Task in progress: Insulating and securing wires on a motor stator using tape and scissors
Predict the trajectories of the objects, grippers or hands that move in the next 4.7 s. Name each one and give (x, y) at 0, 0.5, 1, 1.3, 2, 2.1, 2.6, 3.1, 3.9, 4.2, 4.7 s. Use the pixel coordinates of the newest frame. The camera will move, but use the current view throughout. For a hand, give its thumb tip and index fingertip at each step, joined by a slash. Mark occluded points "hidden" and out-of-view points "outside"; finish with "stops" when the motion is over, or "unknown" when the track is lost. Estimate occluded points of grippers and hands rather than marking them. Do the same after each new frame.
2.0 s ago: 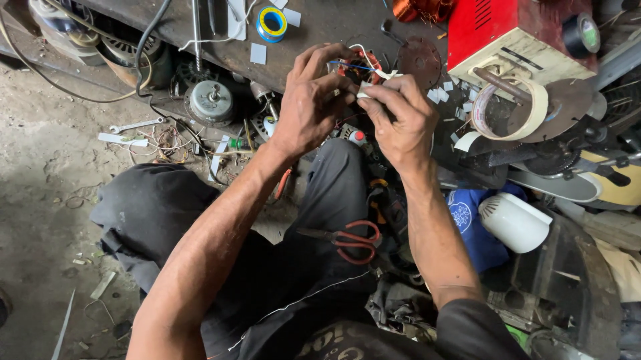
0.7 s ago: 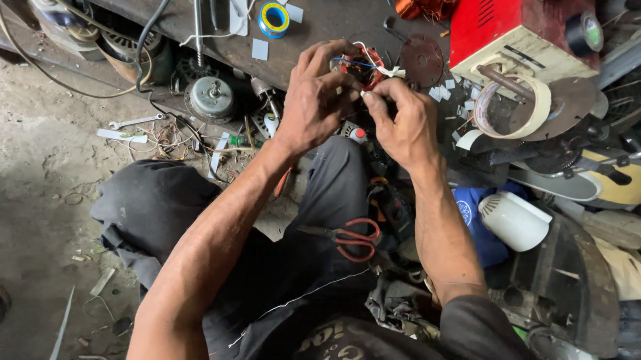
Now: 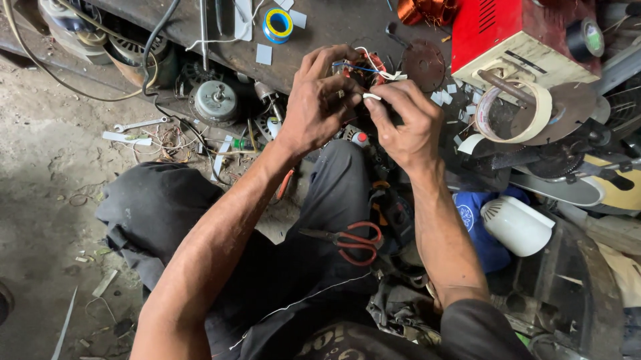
red-handled scissors: (348, 241) (348, 241) (348, 241) (352, 244) (435, 236) (484, 235) (465, 203) (358, 237) stops
roll of masking tape: (514, 111) (514, 111) (514, 111) (514, 111) (524, 120) (519, 124) (515, 120) (523, 117) stops
small piece of masking tape: hidden hidden hidden hidden hidden hidden hidden (375, 165) (389, 126) (389, 120) (415, 102)
left hand: (361, 104)/(356, 99) (369, 105)/(365, 99) (365, 118)/(373, 95) (378, 93)/(372, 75) (459, 168)/(451, 171) (440, 178)/(433, 183) (423, 181)/(417, 184) (365, 167)/(366, 177) (360, 133)/(366, 119) (356, 136)/(366, 121) (401, 125)/(408, 88)
right hand: (371, 101)/(372, 90) (373, 94)/(378, 94) (373, 188)/(375, 183) (363, 257)/(366, 234) (416, 255)/(423, 248) (486, 257)/(462, 246) (451, 220)/(464, 222) (374, 219)/(369, 214) (387, 131)/(386, 120) (389, 124)/(383, 120) (405, 113)/(403, 110)

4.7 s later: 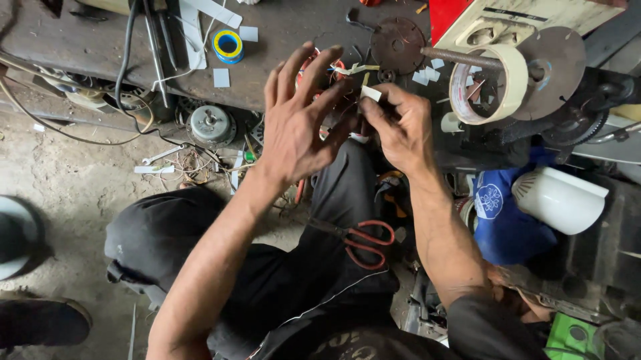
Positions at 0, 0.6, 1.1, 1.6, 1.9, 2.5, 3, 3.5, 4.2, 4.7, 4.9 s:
small piece of masking tape: (371, 93) (368, 85) (357, 93) (355, 98) (354, 98) (352, 110) (348, 111) (353, 109) (356, 106) (356, 99) (356, 97)
left hand: (355, 120)/(355, 81) (346, 105)/(346, 94) (348, 104)/(345, 96) (347, 107)/(346, 91) (347, 106)/(343, 94) (349, 99)/(343, 102) (343, 102)/(343, 98) (338, 109)/(344, 97) (341, 104)/(343, 99) (338, 102)/(342, 97) (343, 106)/(340, 98)
right hand: (362, 106)/(360, 103) (361, 96)/(357, 91) (355, 109)/(356, 91) (354, 113)/(355, 97) (351, 116)/(352, 99) (357, 105)/(356, 98) (370, 118)/(357, 90) (360, 105)/(358, 101) (355, 109)/(351, 96) (352, 111)/(361, 91) (356, 109)/(369, 100)

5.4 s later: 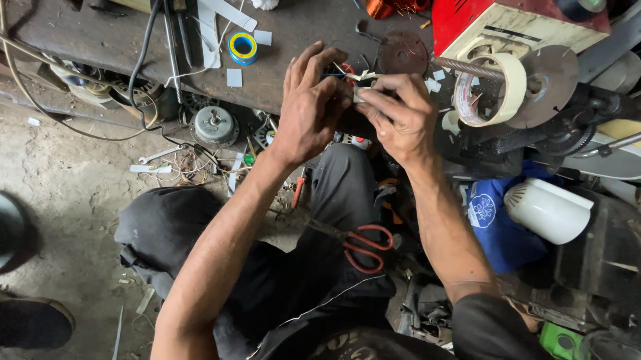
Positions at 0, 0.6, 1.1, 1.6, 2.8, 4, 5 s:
red-handled scissors: (356, 242) (356, 242) (356, 242) (356, 242) (356, 242) (370, 243) (470, 186)
small piece of masking tape: (359, 95) (361, 103) (363, 100) (358, 98) (353, 98) (346, 114) (346, 114)
left hand: (346, 103)/(346, 96) (351, 107)/(350, 100) (355, 100)/(351, 97) (351, 106)/(348, 101) (324, 110)/(320, 42) (434, 137)/(417, 126) (415, 170)/(409, 170)
right hand: (361, 103)/(359, 91) (358, 112)/(362, 101) (370, 97)/(365, 87) (359, 104)/(363, 96) (345, 110)/(347, 80) (376, 236)/(383, 242) (465, 206)/(482, 205)

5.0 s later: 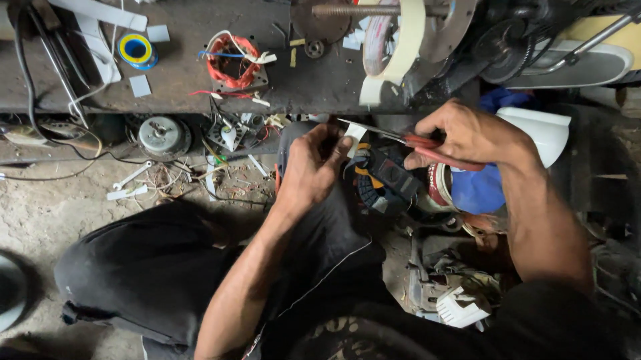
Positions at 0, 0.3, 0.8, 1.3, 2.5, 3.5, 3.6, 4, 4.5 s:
red-handled scissors: (416, 143) (344, 198) (332, 225) stops
small piece of masking tape: (354, 137) (300, 153) (298, 167) (278, 78) (267, 99) (292, 80) (295, 79) (288, 80) (291, 75)
left hand: (350, 143)/(348, 144) (291, 149)/(297, 161) (273, 174)/(279, 191) (270, 171)/(280, 162) (233, 132)/(199, 98) (256, 115)/(257, 108) (259, 118)/(259, 108) (277, 115)/(268, 89) (264, 97)/(268, 86)
right hand: (418, 164)/(438, 157) (354, 218)/(353, 204) (308, 160)/(305, 162) (275, 88)/(272, 100) (277, 98)/(277, 93) (289, 92)/(299, 102) (288, 93)/(301, 102) (286, 102)/(285, 97) (290, 93)/(289, 93)

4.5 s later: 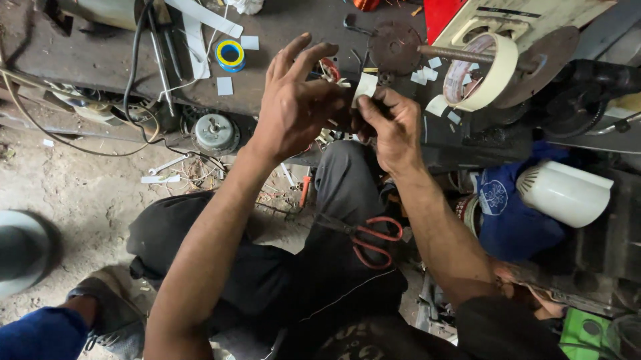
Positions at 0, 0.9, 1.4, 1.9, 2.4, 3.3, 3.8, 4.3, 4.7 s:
small piece of masking tape: (366, 87) (355, 95) (350, 95) (350, 90) (350, 100) (357, 94) (351, 91) (351, 99) (348, 99)
left hand: (341, 101)/(347, 92) (340, 96)/(340, 93) (340, 99)/(338, 96) (337, 100)/(340, 98) (339, 98)/(341, 100) (343, 99)/(340, 100) (335, 102)/(334, 103) (340, 101)/(343, 93) (338, 99)/(339, 98)
right hand: (361, 102)/(359, 103) (356, 109)/(355, 94) (348, 117)/(347, 98) (351, 100)/(347, 92) (355, 111)/(351, 95) (356, 107)/(369, 89) (357, 105)/(352, 90) (357, 106)/(357, 102) (356, 94)/(350, 85)

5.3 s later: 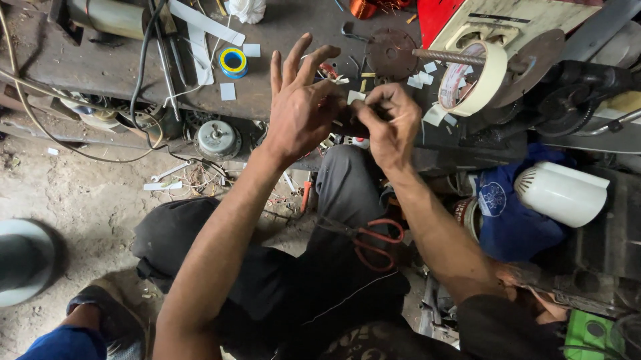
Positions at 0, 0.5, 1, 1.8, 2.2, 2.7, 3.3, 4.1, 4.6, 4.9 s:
red motor stator with wires: (319, 84) (319, 84) (319, 84) (319, 84) (319, 84) (319, 84) (319, 84) (305, 96) (305, 86) (305, 84)
small piece of masking tape: (356, 97) (351, 101) (351, 101) (351, 94) (356, 84) (363, 76) (345, 74) (312, 79) hidden hidden
left hand: (336, 104)/(339, 103) (339, 105)/(342, 101) (339, 104)/(341, 104) (286, 102)/(292, 76) (289, 102)/(288, 75) (306, 94)/(269, 57) (300, 106)/(267, 55) (323, 104)/(307, 74) (305, 107)/(300, 90) (299, 109)/(294, 95)
right hand: (358, 108)/(366, 102) (363, 108)/(359, 101) (357, 107)/(364, 91) (349, 99)/(358, 97) (359, 93)/(359, 83) (367, 83)/(367, 77) (345, 84)/(343, 55) (317, 80)/(314, 76) (312, 101)/(314, 92) (313, 106)/(310, 103)

